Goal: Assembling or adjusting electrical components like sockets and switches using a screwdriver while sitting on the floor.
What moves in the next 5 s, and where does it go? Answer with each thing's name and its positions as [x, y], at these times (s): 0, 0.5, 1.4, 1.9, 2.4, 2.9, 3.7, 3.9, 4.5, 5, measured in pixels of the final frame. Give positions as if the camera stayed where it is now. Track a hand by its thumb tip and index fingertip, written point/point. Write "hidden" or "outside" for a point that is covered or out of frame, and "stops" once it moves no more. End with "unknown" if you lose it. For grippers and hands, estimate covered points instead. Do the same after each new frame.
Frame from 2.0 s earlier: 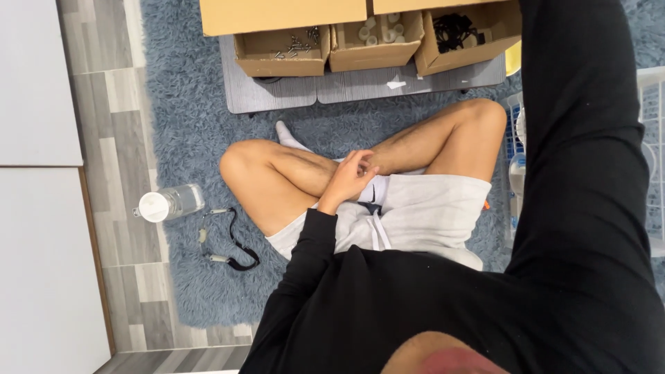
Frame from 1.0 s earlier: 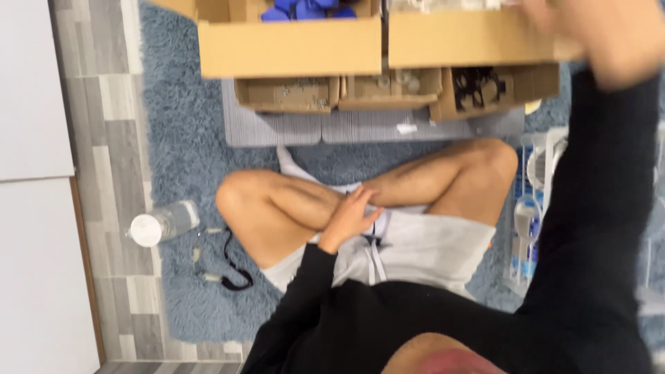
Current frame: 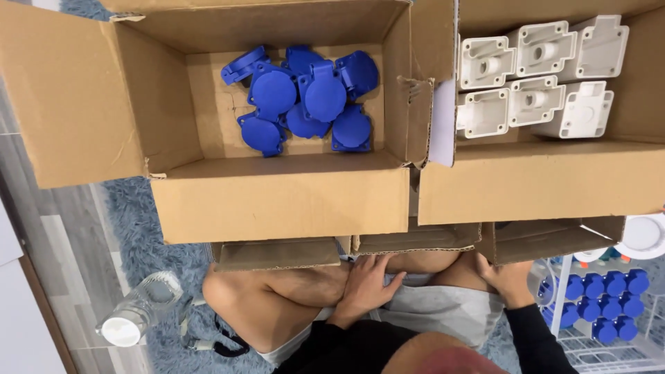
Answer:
white socket with blue cap: [602, 330] [602, 330] [602, 330] [602, 330] [596, 298] [615, 326] [403, 300] [401, 290] stops
left hand: [401, 275]/[393, 251] [399, 274]/[394, 253] [391, 280]/[387, 263] [394, 280]/[392, 264] [388, 272]/[385, 257] [393, 277]/[390, 256] [393, 286]/[403, 270] [387, 273]/[398, 260] [407, 270]/[379, 270] [387, 273]/[396, 272]
right hand: [482, 248]/[490, 248] [477, 233]/[481, 230] [618, 314]/[644, 315] unknown

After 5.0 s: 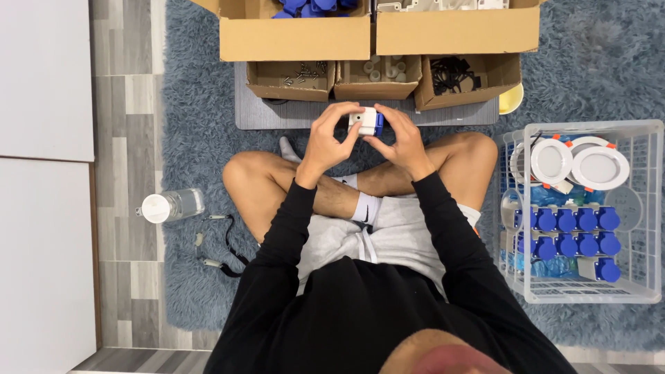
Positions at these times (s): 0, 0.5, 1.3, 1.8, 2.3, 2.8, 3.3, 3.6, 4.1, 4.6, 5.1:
white socket with blue cap: [366, 122] [365, 121] [366, 120] [364, 120] [359, 119] [354, 117] [343, 107] [340, 103] [346, 110] stops
orange-handled screwdriver: [477, 231] [477, 231] [477, 231] [477, 231] [477, 231] [477, 231] [477, 231] [478, 233] [478, 236] [514, 214] [510, 163]
left hand: [358, 122]/[363, 110] [362, 122]/[369, 108] [362, 123]/[373, 111] [371, 105]/[373, 98] [379, 115]/[380, 105] [378, 124]/[379, 109] [377, 124]/[378, 110] [375, 123]/[376, 110] [374, 123]/[376, 111] [370, 124]/[373, 106] [370, 123]/[369, 99]
right hand: [364, 137]/[376, 106] [364, 137]/[376, 106] [364, 136]/[376, 105] [363, 137]/[377, 106] [366, 135]/[378, 106] [376, 131]/[384, 104] [484, 181]/[491, 175] [466, 250]/[477, 231] [468, 234]/[479, 229] [522, 221]/[528, 216] [562, 181]/[564, 173]

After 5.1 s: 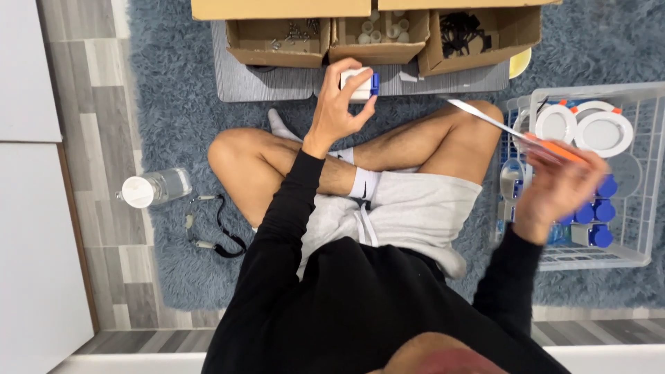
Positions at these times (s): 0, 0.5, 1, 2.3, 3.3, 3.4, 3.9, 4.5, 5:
orange-handled screwdriver: [525, 138] [456, 102] [457, 95] [450, 106] stops
right hand: [579, 157]/[582, 149] [514, 109]/[510, 101] [509, 96]/[504, 90] [487, 96]/[475, 99] [471, 107]/[485, 92] [478, 97]/[474, 91] [470, 103]/[473, 90] [483, 93]/[470, 93] [486, 93]/[473, 88]

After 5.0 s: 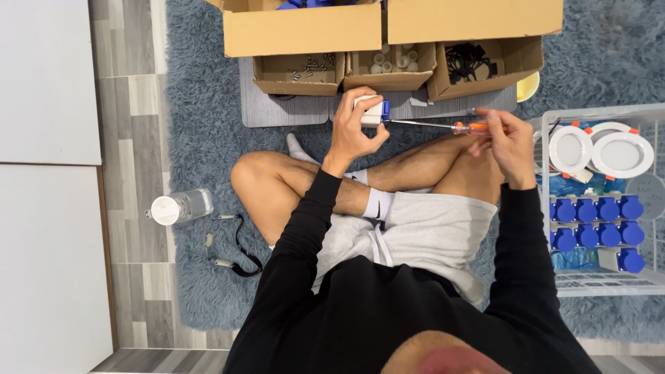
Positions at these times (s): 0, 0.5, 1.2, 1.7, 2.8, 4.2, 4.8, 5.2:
left hand: [382, 123]/[382, 98] [382, 124]/[381, 98] [380, 125]/[380, 99] [380, 124]/[380, 99] [380, 122]/[379, 98] [341, 90]/[345, 86] [387, 123]/[377, 85] [383, 122]/[383, 91]
right hand: [492, 114]/[480, 110] [483, 121]/[483, 107] [485, 115]/[479, 110] [486, 115]/[477, 114] [479, 130]/[484, 120] [506, 124]/[496, 120] [497, 132]/[492, 120] [508, 119]/[498, 112]

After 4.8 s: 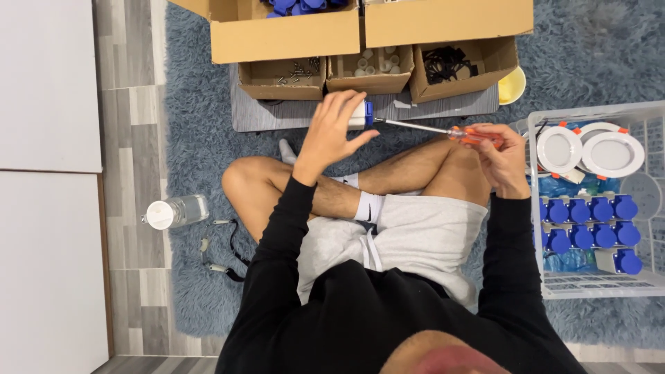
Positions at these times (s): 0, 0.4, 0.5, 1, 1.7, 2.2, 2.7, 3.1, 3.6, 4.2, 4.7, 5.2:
white socket with blue cap: [359, 115] [362, 117] [364, 118] [363, 120] [361, 121] [361, 120] [362, 120] [363, 121] [364, 128] [359, 134] stops
orange-handled screwdriver: [447, 132] [448, 126] [449, 126] [444, 128] [442, 128] [444, 127] [444, 129] [443, 130] [442, 135] [435, 144] [430, 146] [429, 140]
left hand: [375, 131]/[363, 94] [372, 130]/[369, 100] [372, 131]/[372, 106] [369, 129]/[372, 118] [375, 124]/[373, 116] [377, 123]/[372, 117] [376, 123]/[373, 118] [377, 123]/[374, 119] [378, 124]/[375, 122] [371, 129]/[369, 129] stops
right hand: [484, 138]/[480, 127] [494, 125]/[485, 119] [496, 123]/[486, 117] [489, 123]/[481, 119] [486, 121]/[478, 118] [491, 121]/[482, 118] [494, 114]/[472, 119] [474, 128]/[471, 122] [475, 124]/[466, 126] [464, 139]/[459, 136] [463, 143]/[452, 145] [456, 147]/[454, 137]

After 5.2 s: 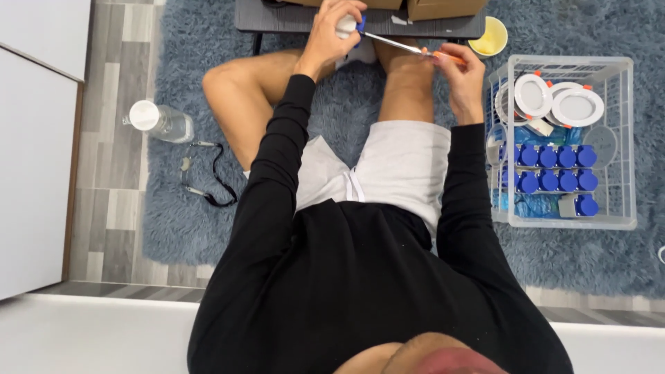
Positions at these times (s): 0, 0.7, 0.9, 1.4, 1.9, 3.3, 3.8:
white socket with blue cap: [349, 26] [348, 25] [348, 18] [350, 10] [348, 11] hidden outside
orange-handled screwdriver: [419, 51] [414, 52] [422, 39] [422, 34] [422, 30] [429, 21] [435, 20]
left hand: [356, 34]/[358, 25] [357, 29]/[355, 17] [357, 21]/[348, 10] [357, 19]/[358, 5] [359, 13]/[349, 2] unknown
right hand: [444, 57]/[443, 48] [447, 50]/[440, 47] [452, 36]/[449, 37] [458, 27]/[446, 32] [457, 24]/[446, 26] [452, 37]/[458, 32] [458, 37]/[466, 33]

